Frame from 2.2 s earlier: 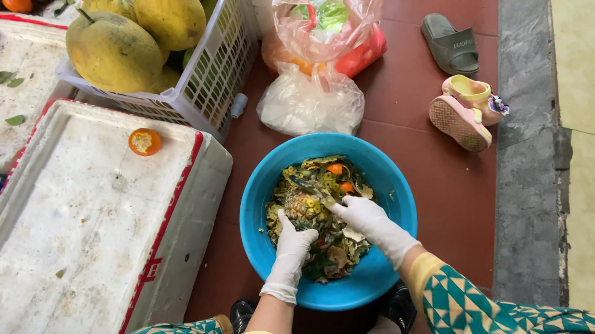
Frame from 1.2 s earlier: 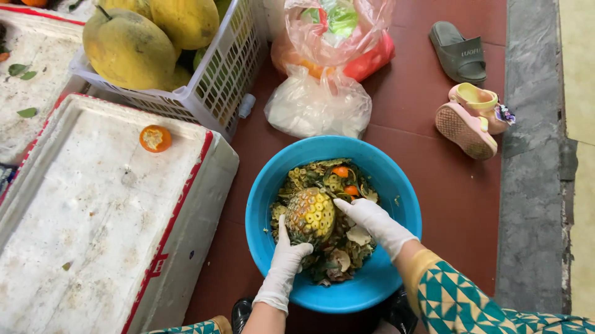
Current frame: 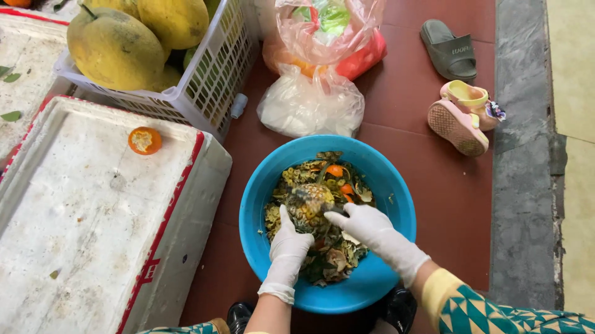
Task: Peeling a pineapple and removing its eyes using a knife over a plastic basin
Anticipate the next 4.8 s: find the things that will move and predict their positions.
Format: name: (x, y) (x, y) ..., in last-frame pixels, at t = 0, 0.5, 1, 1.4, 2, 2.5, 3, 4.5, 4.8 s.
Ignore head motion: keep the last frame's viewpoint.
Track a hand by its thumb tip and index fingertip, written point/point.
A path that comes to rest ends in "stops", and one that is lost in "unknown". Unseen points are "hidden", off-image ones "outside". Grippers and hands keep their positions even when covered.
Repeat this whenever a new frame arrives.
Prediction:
pineapple: (310, 206) (310, 215) (310, 218) (310, 217) (312, 211) (312, 206) (312, 215) (312, 204) (309, 205)
dark-bladed knife: (333, 209) (330, 191) (345, 205) (344, 218) (347, 209) (334, 207) (338, 202) (337, 201) (344, 206)
left hand: (311, 244)/(280, 209) (307, 250)/(280, 211) (304, 256)/(280, 214) (304, 256)/(279, 214) (309, 245)/(279, 214) (315, 241)/(279, 213) (314, 247)/(280, 216) (313, 232)/(283, 215) (310, 235)/(281, 216)
right hand: (328, 217)/(347, 221) (327, 195)/(344, 209) (347, 207)/(363, 224) (348, 226)/(368, 232) (348, 211)/(353, 231) (331, 215)/(353, 219) (334, 205)/(352, 213) (339, 207)/(350, 215) (341, 209)/(355, 224)

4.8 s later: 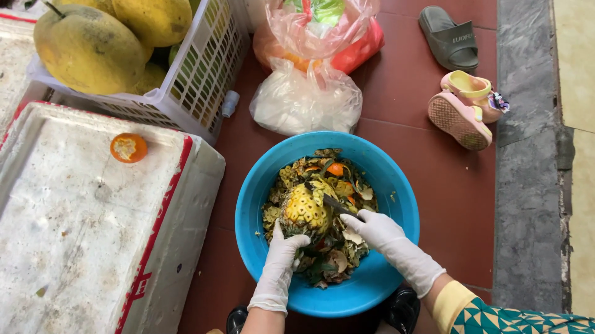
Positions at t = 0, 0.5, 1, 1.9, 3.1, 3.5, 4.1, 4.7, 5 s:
dark-bladed knife: (342, 209) (331, 194) (369, 232) (352, 228) (325, 194) (333, 199) (326, 193) (355, 233) (352, 236)
left hand: (308, 241)/(278, 220) (305, 252)/(277, 224) (315, 240)/(284, 208) (317, 234)/(282, 203) (312, 244)/(281, 207) (308, 249)/(277, 210) (306, 258)/(278, 216) (325, 249)/(283, 213) (321, 242)/(281, 213)
right hand: (339, 213)/(354, 227) (328, 196)/(342, 221) (366, 223)/(367, 265) (355, 242)/(377, 234) (321, 198)/(341, 203) (331, 202)/(351, 214) (324, 197)/(345, 220) (360, 245)/(375, 241) (356, 250)/(374, 241)

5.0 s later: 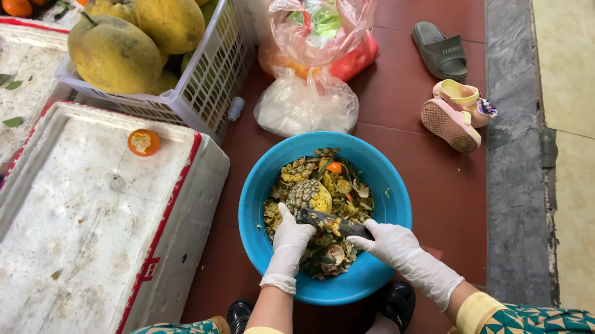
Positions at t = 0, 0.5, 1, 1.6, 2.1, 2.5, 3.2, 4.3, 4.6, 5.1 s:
pineapple: (309, 199) (310, 199) (310, 195) (309, 204) (306, 206) (308, 206) (311, 197) (312, 208) (309, 210) (309, 213)
dark-bladed knife: (348, 228) (344, 227) (334, 210) (328, 196) (325, 188) (359, 214) (344, 219) (344, 209) (331, 191) (329, 192)
left hand: (318, 231)/(281, 206) (315, 230)/(281, 206) (315, 228)/(281, 204) (316, 232)/(282, 206) (308, 240)/(278, 208) (312, 230)/(274, 219) (314, 228)/(280, 203) (309, 236)/(277, 207) (310, 245)/(278, 212) (308, 247)/(279, 213)
right hand: (351, 240)/(369, 234) (343, 236)/(365, 232) (325, 215)/(347, 216) (323, 199)/(342, 207) (326, 193)/(344, 207) (353, 198)/(352, 240) (340, 226)/(360, 228) (339, 214)/(359, 222) (328, 194)/(345, 208) (331, 194)/(345, 219)

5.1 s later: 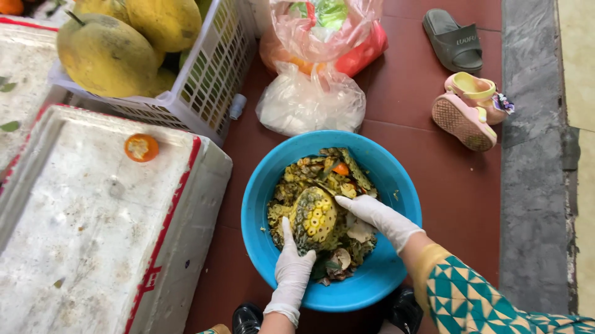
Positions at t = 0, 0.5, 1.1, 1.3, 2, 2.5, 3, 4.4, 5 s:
dark-bladed knife: (335, 195) (362, 225) (340, 206) (351, 224) (343, 204) (342, 199) (354, 226) (351, 213) (363, 226)
left hand: (313, 252)/(283, 216) (322, 239)/(281, 210) (320, 241)/(283, 213) (319, 241)/(282, 212) (320, 246)/(283, 213) (315, 254)/(281, 218) (323, 237)/(283, 211) (315, 243)/(281, 216) (316, 233)/(282, 220)
right hand: (337, 197)/(352, 223) (358, 231)/(374, 234) (333, 212)/(352, 216) (347, 230)/(368, 232) (339, 208)/(357, 217) (340, 202)/(358, 221) (357, 234)/(371, 246) (348, 215)/(364, 227) (367, 224)/(360, 257)

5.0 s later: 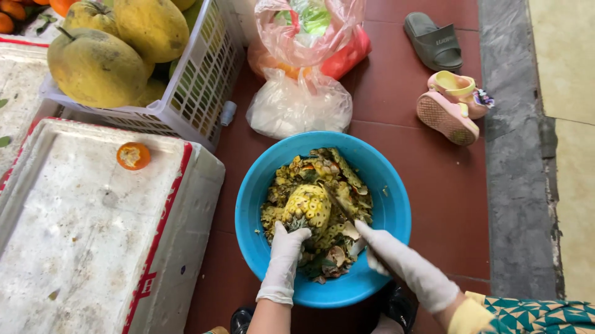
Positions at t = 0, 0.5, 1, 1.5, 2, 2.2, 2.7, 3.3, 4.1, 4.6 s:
dark-bladed knife: (353, 221) (336, 217) (333, 199) (344, 230) (351, 209) (346, 230) (336, 200) (338, 202) (400, 227) (497, 245)
left hand: (309, 231)/(276, 221) (314, 230)/(280, 222) (316, 233)/(283, 224) (309, 226)/(281, 222) (304, 222)/(299, 224) (303, 221)/(304, 229) (306, 223)/(309, 236) (297, 222)/(303, 240) (311, 227)/(313, 230) (314, 224)/(318, 233)
right hand: (357, 219)/(352, 252) (333, 223)/(353, 227) (329, 211)/(346, 210) (341, 237)/(358, 237) (349, 206)/(343, 241) (350, 242)/(364, 248) (327, 205)/(348, 215) (332, 207)/(349, 222) (403, 227)/(415, 247) (503, 249)/(517, 258)

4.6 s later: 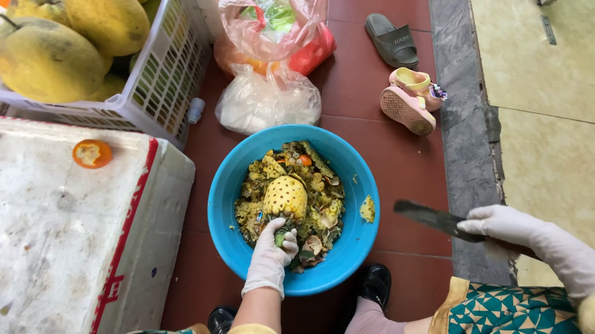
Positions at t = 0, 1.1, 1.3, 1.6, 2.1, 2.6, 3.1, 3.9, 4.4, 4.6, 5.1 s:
pineapple: (284, 200) (289, 183) (301, 187) (302, 194) (294, 200) (295, 199) (294, 199) (292, 209) (291, 212) (293, 212) (295, 200)
dark-bladed knife: (450, 224) (372, 214) (374, 206) (348, 212) (331, 236) (323, 226) (313, 211) (316, 199) (315, 195) (318, 194) (327, 230)
left hand: (285, 220)/(289, 229) (293, 215)/(248, 185) (297, 222)/(262, 186) (298, 232)/(260, 195) (291, 236)/(257, 204) (291, 234)/(259, 203) (292, 234)/(259, 204) (293, 242)/(258, 209) (289, 245)/(256, 210) (285, 247)/(257, 211) (296, 233)/(259, 205)
right hand: (456, 227)/(467, 234) (385, 238)/(380, 202) (376, 212)/(372, 222) (349, 226)/(355, 235) (328, 249)/(349, 245) (322, 235)/(341, 234) (310, 220)/(332, 227) (314, 205)/(331, 216) (314, 196)/(330, 214) (316, 192)/(329, 218) (326, 240)/(343, 242)

